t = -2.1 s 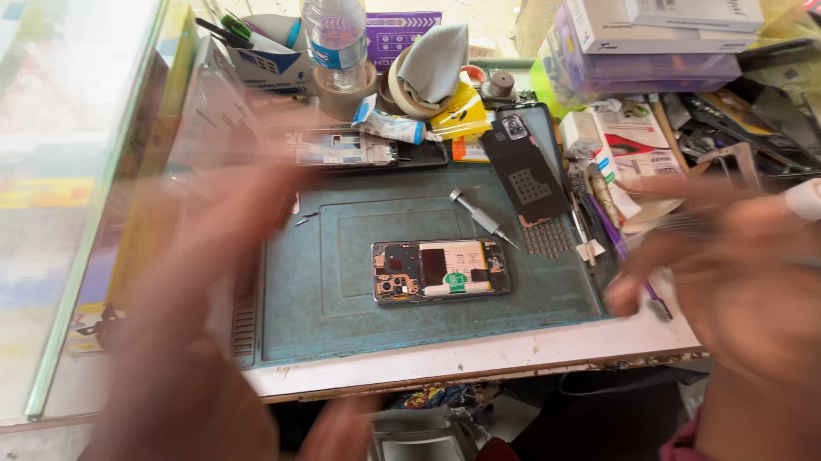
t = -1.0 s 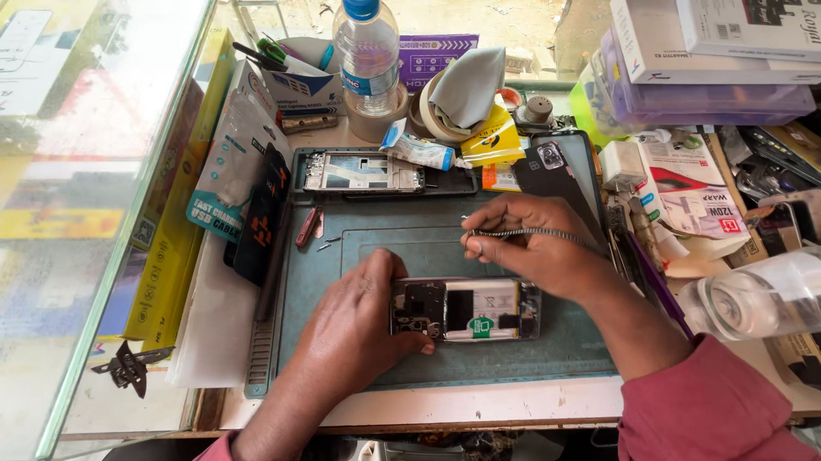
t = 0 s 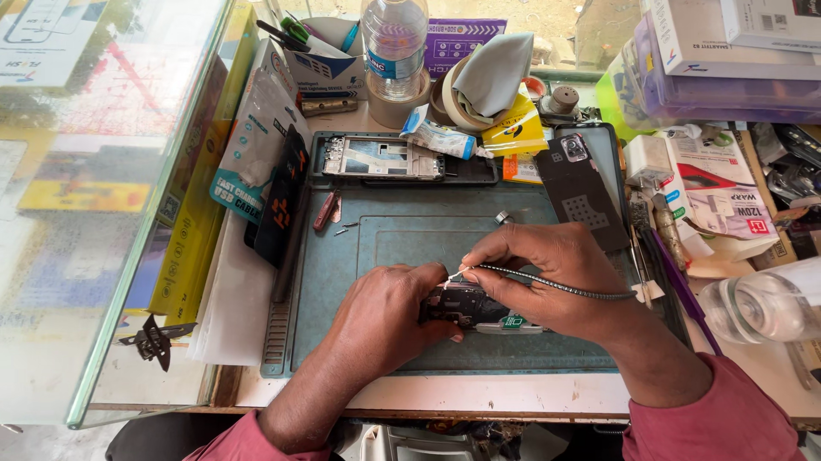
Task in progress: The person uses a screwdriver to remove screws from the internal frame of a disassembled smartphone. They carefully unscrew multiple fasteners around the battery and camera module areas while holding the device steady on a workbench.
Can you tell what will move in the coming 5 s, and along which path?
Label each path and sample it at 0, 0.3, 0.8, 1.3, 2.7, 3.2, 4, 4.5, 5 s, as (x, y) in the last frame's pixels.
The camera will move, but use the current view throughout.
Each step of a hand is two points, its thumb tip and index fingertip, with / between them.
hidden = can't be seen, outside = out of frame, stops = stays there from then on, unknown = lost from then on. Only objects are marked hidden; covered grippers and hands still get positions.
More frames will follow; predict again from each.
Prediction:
opened smartphone with exposed battery: (485, 309) (484, 307) (485, 307) (479, 304) (492, 278) (469, 274) (462, 328) (463, 322) (464, 319)
left hand: (457, 337)/(434, 296) (456, 336)/(433, 298) (457, 334)/(431, 293) (457, 327)/(443, 289) (445, 285)/(417, 267) (430, 263)/(424, 251) (424, 255)/(432, 271) stops
right hand: (474, 278)/(471, 263) (473, 280)/(471, 262) (473, 280)/(472, 266) (467, 284)/(466, 270) outside/(454, 456) (521, 256)/(516, 245) (456, 251)/(460, 259) (464, 236)/(459, 242) (469, 231)/(468, 232)

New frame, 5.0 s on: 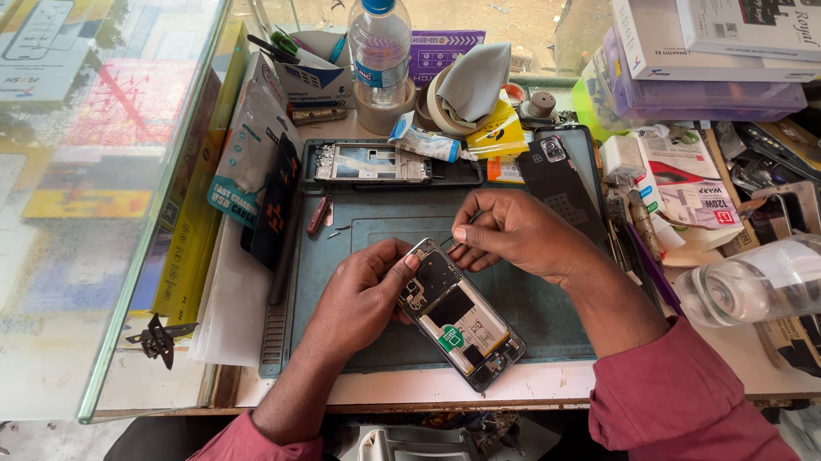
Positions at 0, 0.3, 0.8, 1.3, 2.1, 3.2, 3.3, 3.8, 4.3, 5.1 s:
opened smartphone with exposed battery: (458, 314) (458, 314) (459, 315) (458, 312) (459, 309) (449, 276) (447, 277) (446, 287) (435, 275) (432, 271)
grey precision screwdriver: (494, 228) (494, 228) (494, 228) (494, 228) (494, 228) (491, 207) (482, 211) (465, 218) (488, 209) (483, 219)
small dark SIM tray: (450, 245) (452, 244) (451, 247) (479, 210) (573, 177) hidden hidden hidden hidden hidden
left hand: (417, 257)/(426, 264) (415, 257)/(426, 265) (418, 259)/(427, 267) (418, 256)/(425, 268) (417, 254)/(422, 266) (428, 308)/(398, 217) (424, 311)/(395, 223) (417, 326)/(395, 242) (406, 312)/(375, 242) (402, 314)/(376, 232)
right hand: (460, 232)/(460, 233) (464, 228)/(464, 231) (458, 234)/(458, 238) (495, 198)/(491, 201) (575, 160)/(577, 156) (498, 200)/(500, 152) (489, 201)/(490, 158) (481, 210)/(479, 164) (492, 199)/(497, 158) (485, 215)/(485, 183)

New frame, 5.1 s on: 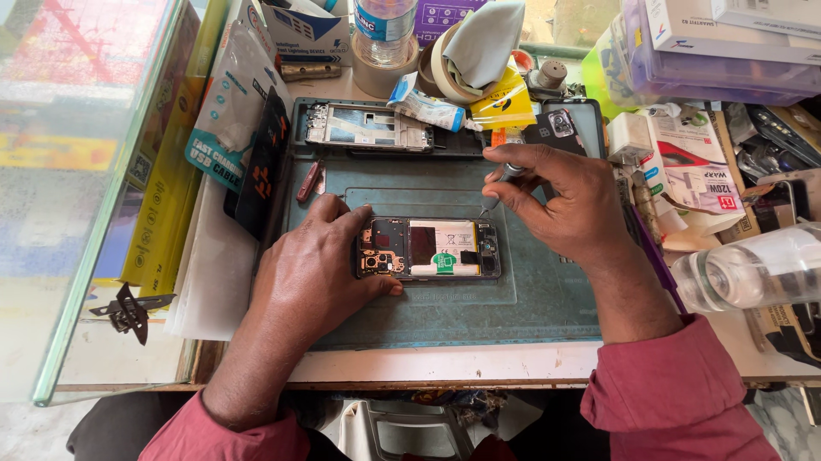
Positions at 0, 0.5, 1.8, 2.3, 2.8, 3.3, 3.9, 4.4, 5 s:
opened smartphone with exposed battery: (427, 248) (428, 250) (428, 248) (430, 250) (438, 247) (439, 247) (441, 239) (438, 246) (439, 246)
grey precision screwdriver: (496, 192) (499, 195) (504, 193) (510, 192) (511, 186) (513, 185) (518, 179) (514, 184) (518, 173)
left hand: (393, 293)/(367, 204) (393, 293)/(366, 204) (395, 292)/(368, 206) (400, 292)/(373, 208) (407, 288)/(380, 205) (407, 287)/(378, 206) (412, 281)/(379, 208) (406, 285)/(376, 205) (405, 286)/(377, 207)
right hand: (488, 191)/(491, 156) (489, 191)/(492, 156) (484, 205)/(492, 151) (491, 199)/(499, 143) (503, 202)/(500, 140) (512, 191)/(504, 137) (552, 180)/(508, 119) (529, 191)/(501, 134) (502, 189)/(532, 100)

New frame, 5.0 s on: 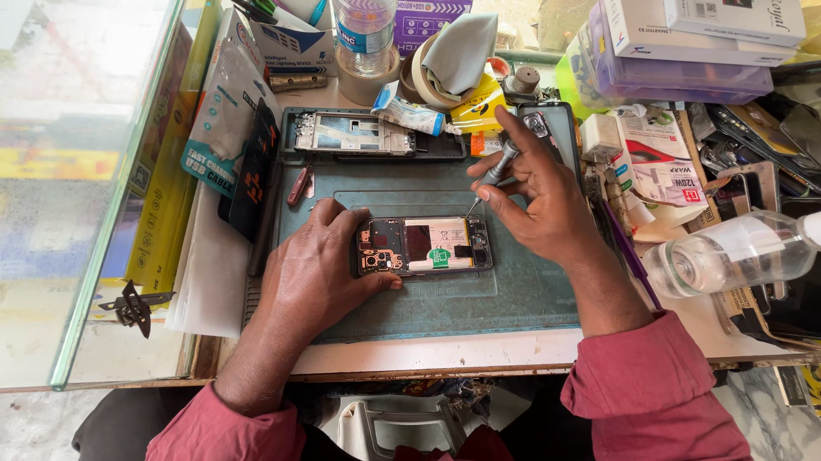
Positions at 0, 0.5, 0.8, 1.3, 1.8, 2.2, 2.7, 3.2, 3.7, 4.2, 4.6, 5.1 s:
grey precision screwdriver: (493, 175) (501, 168) (513, 157) (524, 154) (520, 155) (513, 164) (503, 184) (499, 181) (500, 182) (498, 191) (499, 184) (505, 182)
right hand: (481, 191)/(504, 108) (490, 184)/(508, 116) (497, 169)/(506, 151) (511, 153)/(523, 144) (509, 155)/(521, 144) (504, 165)/(507, 152) (495, 186)/(493, 171) (482, 191)/(496, 179) (483, 193)/(502, 178) (484, 203)/(480, 190) (483, 190)/(484, 149) (487, 194)/(488, 134)

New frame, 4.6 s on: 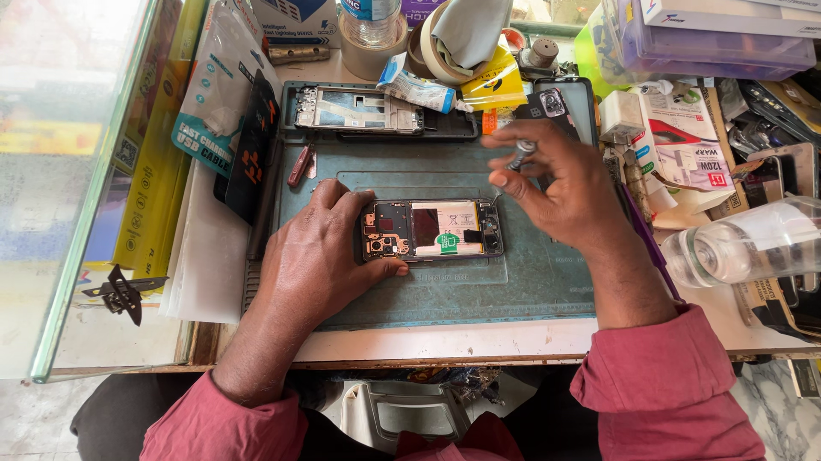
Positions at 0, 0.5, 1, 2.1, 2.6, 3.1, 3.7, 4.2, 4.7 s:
right hand: (494, 174)/(497, 130) (498, 179)/(501, 113) (507, 176)/(498, 119) (512, 179)/(500, 113) (504, 180)/(505, 108) (516, 178)/(501, 122) (500, 175)/(521, 82) (510, 173)/(512, 163) (502, 176)/(499, 177)

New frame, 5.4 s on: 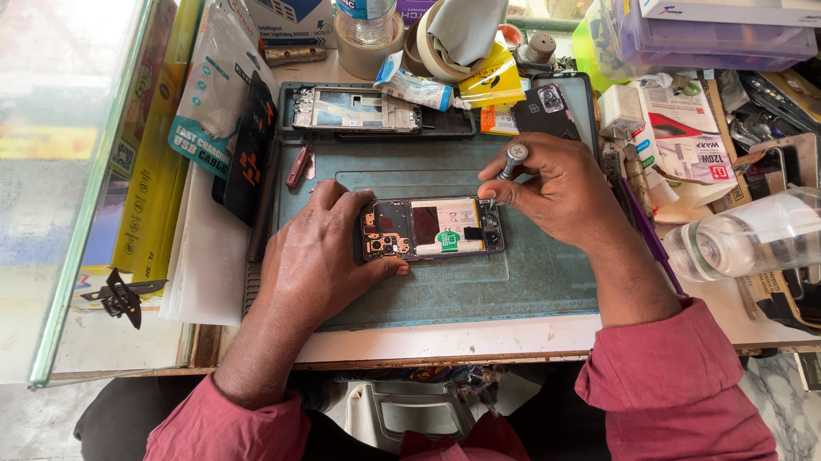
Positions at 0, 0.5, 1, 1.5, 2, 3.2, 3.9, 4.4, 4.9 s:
grey precision screwdriver: (507, 175) (513, 183) (511, 173) (506, 170) (510, 172) (512, 171) (514, 168) (524, 162) (511, 172)
right hand: (485, 190)/(489, 181) (503, 203)/(478, 160) (490, 183)/(488, 139) (506, 191)/(485, 121) (505, 185)/(487, 139) (510, 189)/(491, 131) (505, 188)/(504, 96) (514, 171)/(516, 155) (503, 173)/(502, 173)

